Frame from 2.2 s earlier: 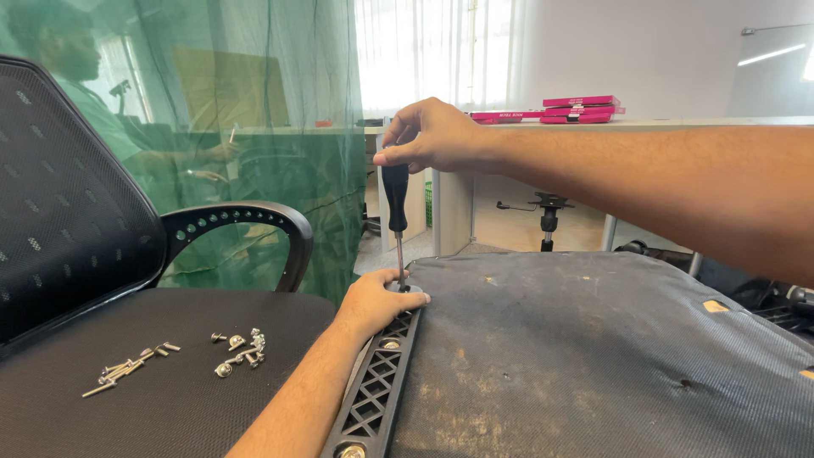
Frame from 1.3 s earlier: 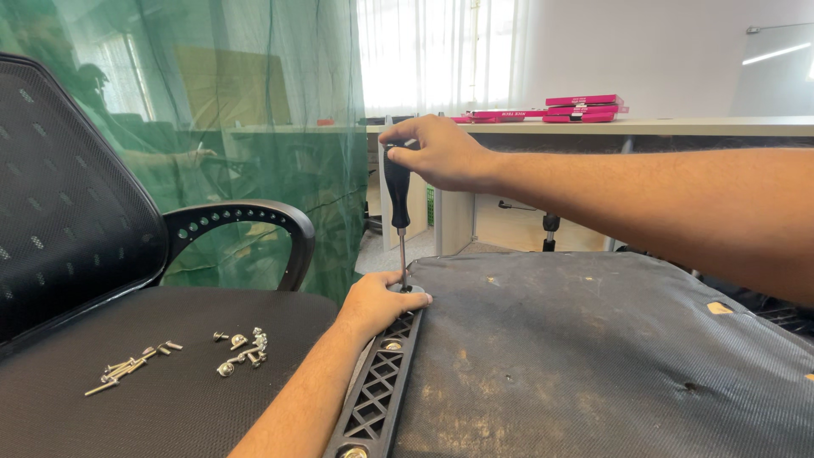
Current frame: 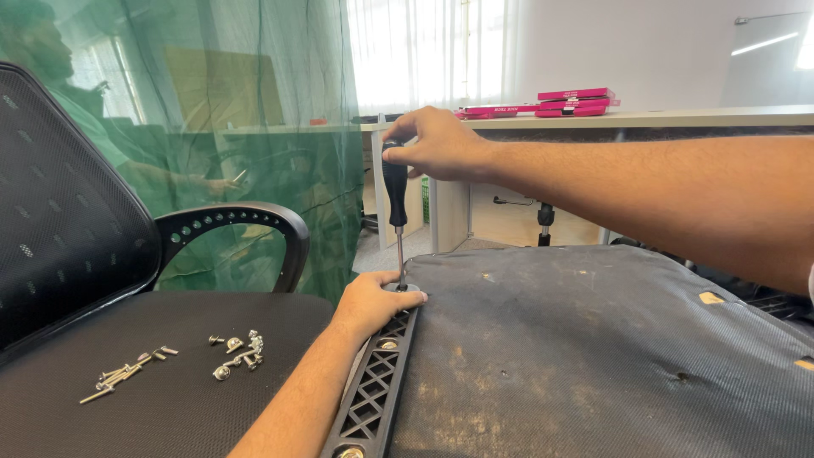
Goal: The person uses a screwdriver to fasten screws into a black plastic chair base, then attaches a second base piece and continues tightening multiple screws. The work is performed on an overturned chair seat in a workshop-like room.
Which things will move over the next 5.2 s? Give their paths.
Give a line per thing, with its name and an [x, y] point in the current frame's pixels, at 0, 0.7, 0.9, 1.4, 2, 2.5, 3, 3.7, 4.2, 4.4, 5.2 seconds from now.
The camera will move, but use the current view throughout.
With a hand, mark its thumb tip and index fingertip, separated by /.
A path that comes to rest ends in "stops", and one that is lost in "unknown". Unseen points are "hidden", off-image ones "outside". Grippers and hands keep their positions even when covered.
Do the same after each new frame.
black-handled screwdriver: [398, 225] [398, 228] [396, 227] [401, 226] [398, 227] [419, 221] [476, 262] [540, 328] [526, 331] [548, 330] [660, 331]
left hand: [422, 302]/[406, 283] [423, 303]/[402, 277] [422, 303]/[402, 277] [421, 304]/[400, 280] [421, 304]/[400, 278] [420, 303]/[403, 280] [420, 306]/[405, 282] [560, 312]/[545, 274] [624, 305]/[596, 255] [618, 285]/[605, 254] [736, 252]/[731, 221]
right hand: [383, 153]/[381, 142] [384, 153]/[390, 146] [378, 161]/[400, 146] [390, 153]/[393, 143] [382, 167]/[401, 144] [434, 150]/[433, 148] [529, 219]/[520, 228] [570, 271]/[561, 283] [644, 271]/[609, 268] [707, 232]/[662, 236] outside/[812, 345]

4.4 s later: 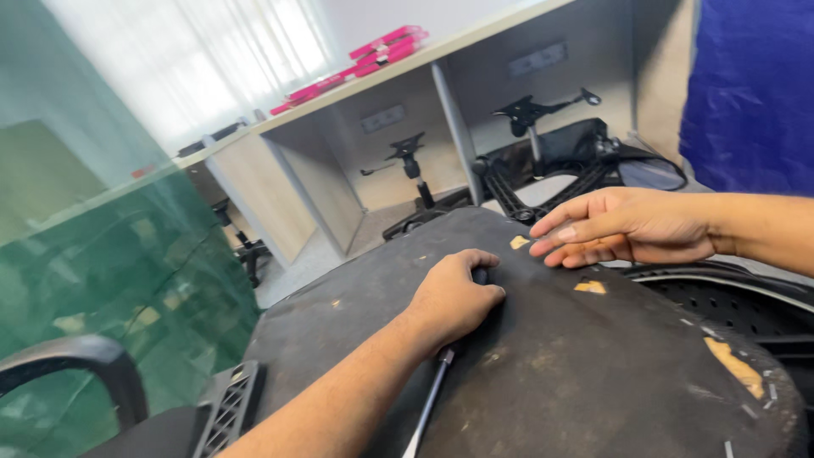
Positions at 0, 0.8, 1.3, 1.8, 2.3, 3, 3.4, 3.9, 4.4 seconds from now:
black-handled screwdriver: [449, 352] [527, 338] [581, 305] [597, 280] [624, 278] [581, 276] [514, 279] [501, 285] [579, 349]
black plastic lattice armrest: [706, 276] [706, 276] [724, 254] [749, 223] [771, 269] hidden hidden [791, 339] [733, 310]
left hand: [498, 294]/[489, 262] [571, 250]/[569, 217] [633, 217]/[632, 185] [633, 173]/[625, 145] [649, 175]/[632, 147] [591, 193]/[585, 172] [495, 205]/[497, 194] [484, 223]/[490, 214] [613, 268]/[589, 263]
right hand: [554, 231]/[529, 236] [714, 276]/[712, 282] [725, 281]/[746, 247] [749, 271]/[772, 236] [764, 311]/[804, 306] [661, 362]/[660, 372] [664, 317]/[669, 355] [686, 275]/[681, 307] [575, 224]/[577, 251]

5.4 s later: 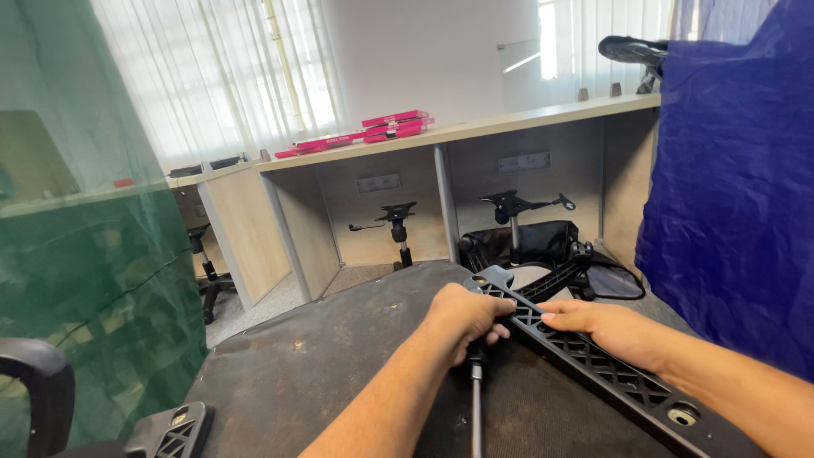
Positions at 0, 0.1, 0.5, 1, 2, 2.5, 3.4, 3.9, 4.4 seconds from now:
black-handled screwdriver: [477, 366] [468, 358] [449, 336] [443, 343] [436, 345] [439, 341] [447, 366] [458, 371] [458, 371]
black plastic lattice armrest: [588, 355] [594, 361] [577, 341] [559, 325] [563, 339] [565, 343] [585, 356] [572, 371] [553, 379]
left hand: [510, 304]/[505, 316] [503, 298]/[498, 309] [482, 292]/[477, 301] [479, 288]/[449, 266] [486, 300]/[464, 284] [489, 300]/[469, 288] [458, 317]/[444, 305] [415, 346]/[406, 335] [243, 387]/[252, 390]
right hand: [545, 316]/[527, 319] [559, 326]/[545, 330] [535, 322]/[531, 338] [536, 319]/[513, 308] [535, 328]/[513, 313] [536, 324]/[515, 311] [534, 331]/[521, 318] [532, 336]/[523, 317] [527, 333]/[521, 315]

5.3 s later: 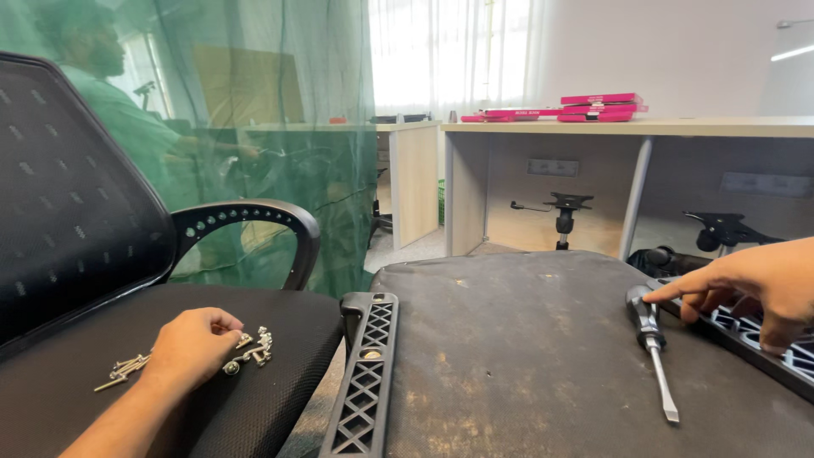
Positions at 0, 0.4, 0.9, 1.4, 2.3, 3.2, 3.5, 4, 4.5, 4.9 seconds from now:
black-handled screwdriver: [651, 341] [650, 326] [615, 325] [622, 326] [545, 370] [543, 372] [543, 371] [546, 375] [543, 356] [543, 356]
black plastic lattice armrest: [750, 338] outside stops
silver screw with washer: hidden hidden hidden hidden hidden hidden hidden hidden [390, 253] [533, 236]
left hand: [236, 335]/[235, 333] [228, 334]/[231, 332] [273, 346]/[266, 342] [272, 338]/[269, 340] [277, 343]/[275, 334] [267, 336]/[267, 329] [287, 348]/[285, 342] [280, 346]/[285, 341] [391, 263]/[387, 257] [534, 232]/[529, 226]
right hand: [779, 348]/[652, 304] [636, 306]/[639, 302] [582, 299]/[576, 299] [591, 297]/[582, 295] [488, 359]/[465, 346] [488, 360]/[464, 348] [489, 359]/[464, 346] [487, 364]/[463, 349] [476, 315]/[458, 293] [542, 223]/[528, 228]

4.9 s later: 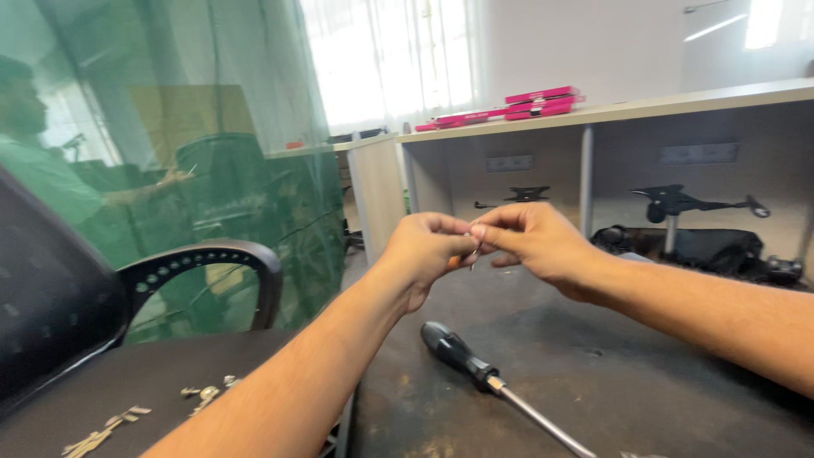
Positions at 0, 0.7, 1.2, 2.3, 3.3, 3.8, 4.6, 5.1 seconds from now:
silver screw with washer: [477, 244] [700, 244] outside hidden hidden outside stops
silver screw with washer: [471, 260] [666, 261] [694, 294] [682, 292] [688, 296] [681, 295] [675, 298] [667, 303]
left hand: [477, 240]/[473, 235] [664, 236]/[660, 231] [693, 281]/[691, 277] [679, 280]/[675, 275] [687, 284]/[681, 277] [678, 282]/[673, 276] [637, 278]/[636, 275] [640, 283]/[639, 279]
right hand: [482, 231]/[472, 237] [706, 223]/[690, 236] outside/[811, 355] [802, 377]/outside [806, 389]/[804, 378] [747, 340]/[784, 348] [670, 280]/[667, 281] [662, 301]/[658, 291]

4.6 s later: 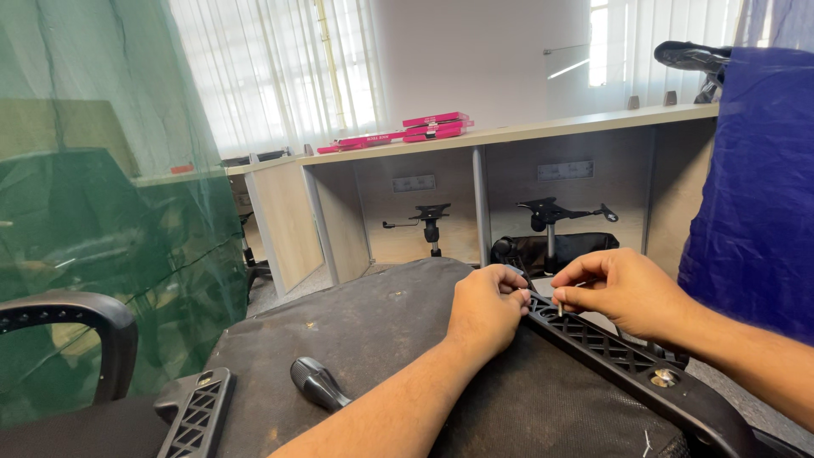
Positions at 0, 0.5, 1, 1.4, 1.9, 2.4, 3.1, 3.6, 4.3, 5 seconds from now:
silver screw with washer: [560, 307] [552, 312] [549, 313] [550, 312] [546, 312] [544, 315] [545, 315] hidden hidden [547, 313]
left hand: [526, 290]/[526, 288] [527, 296]/[527, 292] [526, 295]/[526, 291] [525, 296]/[525, 294] [529, 298]/[529, 295] [528, 302]/[528, 299] [524, 297]/[526, 296] [520, 295]/[524, 292] [517, 298]/[504, 266] [519, 304]/[493, 255]
right hand: [553, 290]/[553, 291] [547, 311]/[545, 301] [542, 311]/[539, 301] [542, 310]/[536, 299] [539, 311]/[546, 310] [539, 314]/[542, 312] [536, 316]/[549, 310] [525, 306]/[553, 310] [525, 317]/[558, 321] [514, 295]/[514, 303]

